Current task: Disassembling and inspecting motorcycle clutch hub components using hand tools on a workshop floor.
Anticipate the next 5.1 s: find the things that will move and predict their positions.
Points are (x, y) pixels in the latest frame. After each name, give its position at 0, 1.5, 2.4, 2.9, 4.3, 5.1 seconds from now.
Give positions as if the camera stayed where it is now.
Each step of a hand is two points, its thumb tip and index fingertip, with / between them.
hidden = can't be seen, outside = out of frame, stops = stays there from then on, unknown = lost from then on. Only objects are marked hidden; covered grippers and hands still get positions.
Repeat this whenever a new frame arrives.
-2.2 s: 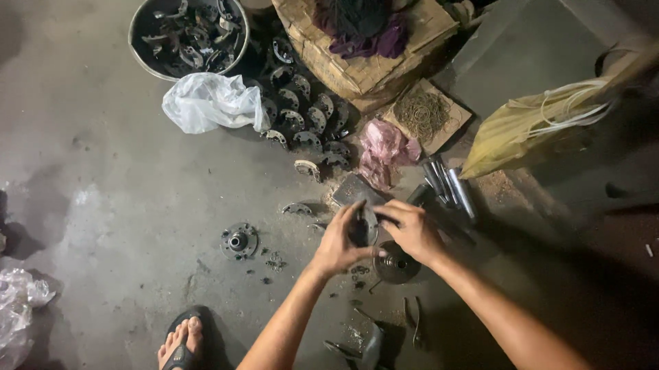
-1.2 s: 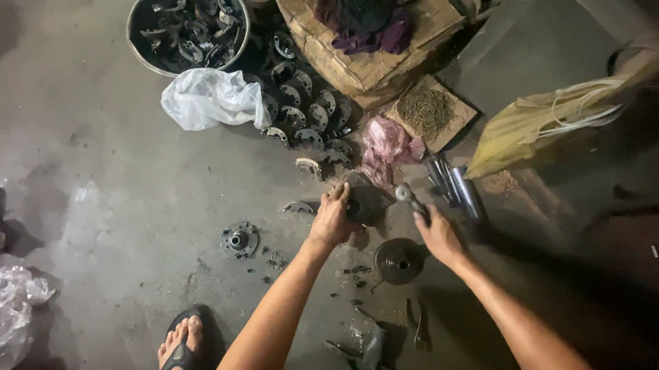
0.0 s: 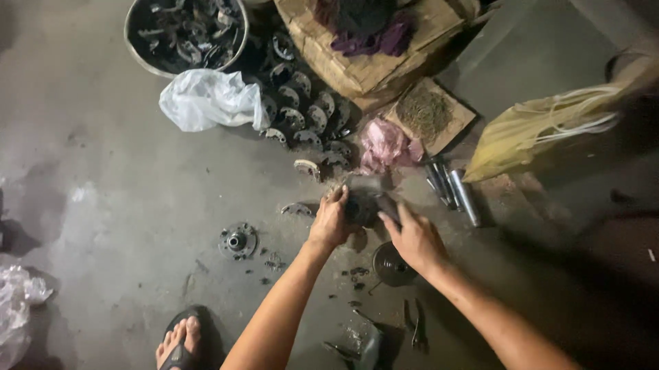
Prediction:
dark clutch hub plate: (358, 208) (358, 206) (361, 210) (360, 204) (344, 250) (339, 260)
metal hammer: (389, 209) (385, 211) (387, 211) (425, 215) (431, 215) (431, 215)
left hand: (358, 232)/(344, 187) (361, 234)/(349, 186) (362, 233)/(353, 189) (370, 233)/(346, 183) (322, 240)/(346, 226) (320, 248)/(340, 229)
right hand: (387, 221)/(394, 210) (393, 223)/(399, 219) (390, 223)/(400, 218) (426, 232)/(440, 217) (363, 254)/(364, 244) (346, 290)/(351, 287)

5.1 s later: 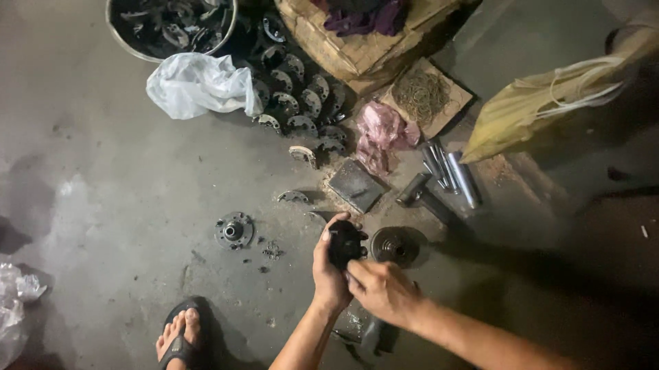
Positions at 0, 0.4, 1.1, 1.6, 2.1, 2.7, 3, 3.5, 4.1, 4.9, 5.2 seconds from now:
dark clutch hub plate: (346, 245) (347, 241) (349, 235) (347, 225) (349, 206) (364, 190) stops
metal hammer: (430, 201) (430, 201) (430, 201) (430, 201) (430, 201) (430, 201) (430, 201) (430, 201) (416, 190) (390, 188) (391, 187)
left hand: (328, 232)/(347, 214) (328, 230)/(349, 212) (331, 223)/(352, 204) (359, 248)/(339, 192) (359, 229)/(331, 181) (369, 214)/(348, 165) (369, 213)/(348, 163) (362, 212)/(351, 164) (367, 208)/(339, 162) stops
right hand: (353, 275)/(357, 273) (353, 273)/(357, 269) (362, 260)/(370, 263) (372, 203)/(369, 210) (373, 202)/(369, 187) (382, 188)/(384, 177) (380, 192)/(379, 177) (386, 194)/(387, 177) (421, 207)/(426, 202) (395, 209)/(405, 206) (401, 202)/(406, 197)

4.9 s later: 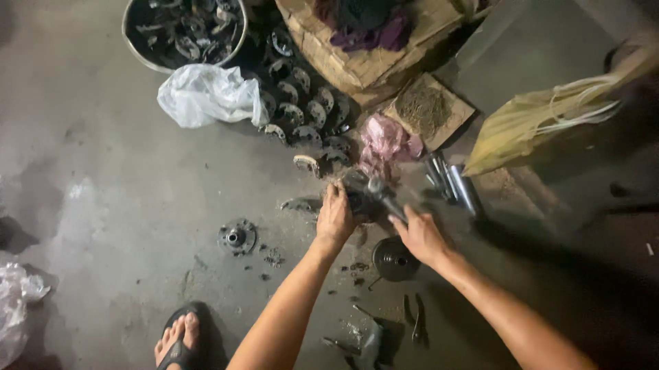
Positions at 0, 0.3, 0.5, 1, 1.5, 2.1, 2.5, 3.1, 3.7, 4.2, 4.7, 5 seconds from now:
dark clutch hub plate: (358, 201) (360, 200) (358, 201) (356, 201) (359, 204) (377, 235) (376, 273) (375, 272) (369, 269) (362, 266) (360, 264) (347, 251)
metal hammer: (389, 201) (390, 201) (387, 193) (390, 200) (399, 211) (431, 226) stops
left hand: (363, 217)/(338, 178) (362, 220)/(338, 179) (365, 225)/(336, 180) (366, 223)/(337, 182) (367, 224)/(337, 185) (383, 267)/(376, 210) (365, 253)/(375, 247) (357, 256)/(382, 251) (349, 250)/(375, 244) (343, 252)/(366, 246) (341, 244)/(368, 234) (334, 230)/(364, 235)
right hand: (394, 222)/(404, 220) (399, 215)/(404, 211) (388, 212)/(398, 218) (392, 217)/(402, 202) (401, 231)/(411, 233) (391, 242)/(392, 231) (375, 281)/(382, 280) (386, 258)/(394, 248) (379, 256)/(379, 246) (379, 251)/(377, 239) (375, 246)/(379, 242) (371, 221)/(371, 221)

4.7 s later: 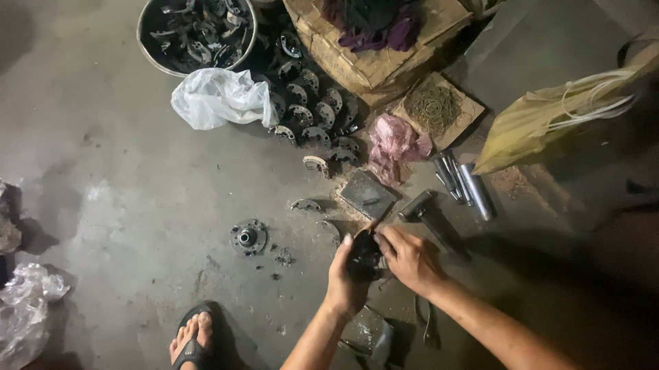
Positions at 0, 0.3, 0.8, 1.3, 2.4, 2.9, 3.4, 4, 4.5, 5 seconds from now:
dark clutch hub plate: (364, 256) (351, 244) (351, 234) (366, 215) (358, 201) (358, 201) (360, 200) (360, 205) (358, 212) (350, 203)
metal hammer: (432, 219) (432, 219) (432, 219) (432, 219) (386, 206) (382, 206) (392, 201) (388, 203) (404, 208) (426, 226)
left hand: (344, 237)/(371, 227) (337, 223)/(367, 228) (338, 222)/(360, 218) (379, 231)/(353, 187) (362, 225)/(345, 179) (366, 224)/(344, 179) (368, 222)/(343, 179) (366, 228)/(344, 183) (366, 235)/(342, 189) (358, 229)/(342, 181)
right hand: (379, 238)/(383, 235) (374, 215)/(375, 216) (378, 212)/(376, 201) (384, 217)/(381, 203) (394, 226)/(400, 225) (390, 227)/(399, 231) (395, 224)/(410, 237) (392, 220)/(402, 236) (408, 226)/(418, 233) (434, 248)/(442, 237)

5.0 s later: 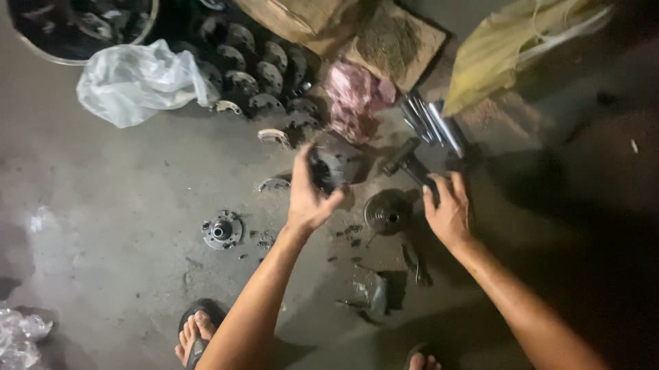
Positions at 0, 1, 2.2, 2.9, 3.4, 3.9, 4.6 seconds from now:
dark clutch hub plate: (327, 171) (291, 279) (295, 264) stops
metal hammer: (414, 168) (389, 161) stops
round clutch drum: (388, 213) (388, 213) (388, 213) (370, 210) (324, 314) (296, 358) (376, 232)
left hand: (343, 191)/(313, 143) outside outside (268, 364)/(289, 366) outside/(267, 331) outside outside
right hand: (425, 188)/(433, 175) (292, 291)/(306, 274) (325, 242)/(337, 233) (364, 210)/(377, 208) (337, 318)/(336, 297) (349, 351)/(336, 330) (373, 238)/(382, 231)

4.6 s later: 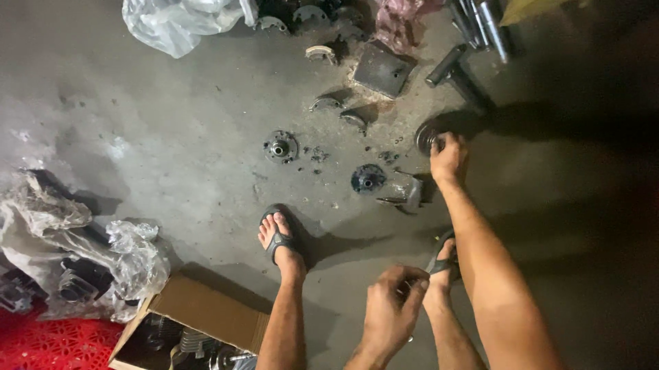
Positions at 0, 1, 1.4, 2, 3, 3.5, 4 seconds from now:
round clutch drum: (435, 139) (426, 130) (426, 130) (420, 134) (401, 114) (401, 114) (419, 131)
pronged metal holder tool: (406, 191) (415, 187) (458, 154) (473, 154) stops
left hand: (422, 282)/(423, 278) (431, 281)/(430, 275) (435, 278)/(433, 274) (431, 276)/(432, 274) (434, 272)/(436, 272) (427, 274)/(429, 272) (425, 279)/(428, 276)
right hand: (432, 145)/(440, 138) (404, 204)/(407, 194) (446, 174)/(458, 165) (416, 136)/(429, 129) (423, 162)/(422, 143) (420, 143)/(440, 128) (415, 138)/(431, 128)

